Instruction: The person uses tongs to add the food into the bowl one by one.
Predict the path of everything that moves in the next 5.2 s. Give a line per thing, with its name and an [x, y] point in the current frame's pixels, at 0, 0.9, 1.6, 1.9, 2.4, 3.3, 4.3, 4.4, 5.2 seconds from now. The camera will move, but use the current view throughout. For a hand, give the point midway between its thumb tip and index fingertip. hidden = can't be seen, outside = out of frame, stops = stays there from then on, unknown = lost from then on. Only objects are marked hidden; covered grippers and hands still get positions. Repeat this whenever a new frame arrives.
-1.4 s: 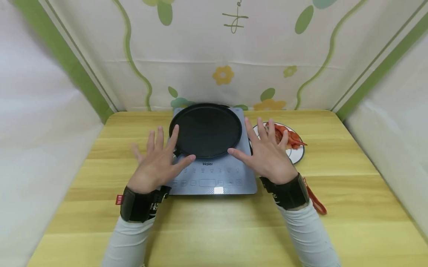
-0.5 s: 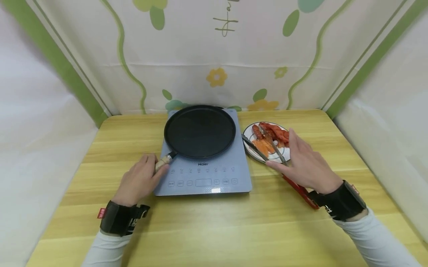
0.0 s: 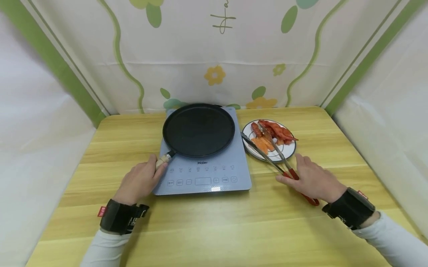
metal tongs with red handles: [280, 163] [279, 161] [278, 160] [281, 158] [293, 162] [296, 169] [285, 161] stops
right hand: [289, 168] [286, 178] [290, 175] [294, 174] [309, 181] [310, 186] [296, 176] stops

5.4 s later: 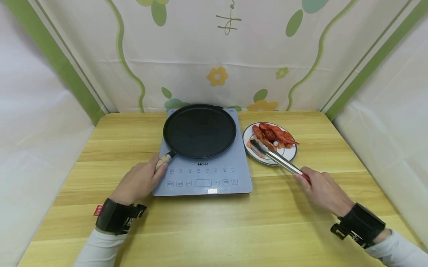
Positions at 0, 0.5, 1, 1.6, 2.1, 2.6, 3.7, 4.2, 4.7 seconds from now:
metal tongs with red handles: [289, 165] [289, 162] [289, 159] [287, 152] [280, 145] [271, 137] [252, 129] [249, 128] [248, 128]
orange salmon slice: [255, 145] [255, 145] [254, 141] [252, 133] [246, 126] [237, 120] [222, 119] stops
right hand: [300, 180] [301, 179] [302, 176] [301, 169] [292, 158] [283, 150] [263, 139] [260, 139] [260, 138]

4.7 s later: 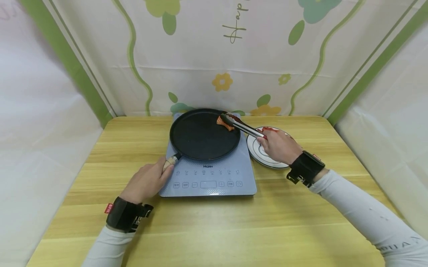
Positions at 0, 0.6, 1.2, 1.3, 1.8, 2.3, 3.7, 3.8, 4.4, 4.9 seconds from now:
metal tongs with red handles: [251, 131] [253, 128] [261, 127] [264, 127] [275, 130] [283, 137] [307, 157] stops
right hand: [263, 141] [263, 140] [273, 138] [276, 139] [287, 142] [298, 150] [319, 170] [319, 170] [320, 169] [316, 168]

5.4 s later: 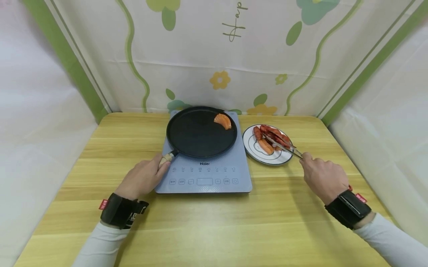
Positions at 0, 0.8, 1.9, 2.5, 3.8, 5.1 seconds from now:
metal tongs with red handles: [298, 154] [298, 154] [298, 153] [298, 151] [285, 146] [265, 145]
round dark red meat piece: [270, 137] [270, 137] [269, 135] [266, 131] [252, 127] [230, 130]
right hand: [308, 166] [309, 167] [309, 165] [310, 162] [300, 157] [279, 153]

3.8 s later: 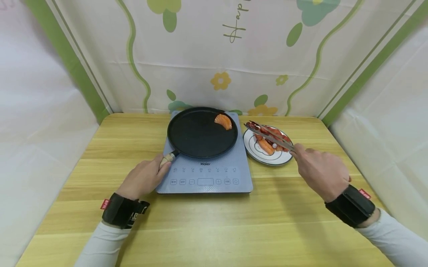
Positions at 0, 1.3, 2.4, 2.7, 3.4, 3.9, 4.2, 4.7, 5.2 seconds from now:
metal tongs with red handles: [285, 146] [265, 145] [265, 143] [265, 143] [267, 143] [273, 143] [277, 144] [282, 149] [282, 151]
round dark red meat piece: [253, 127] [231, 130] [231, 131] [231, 130] [229, 135] stops
right hand: [300, 157] [280, 153] [271, 148] [274, 151] [277, 153] [285, 154] [291, 156] [296, 161] [295, 163]

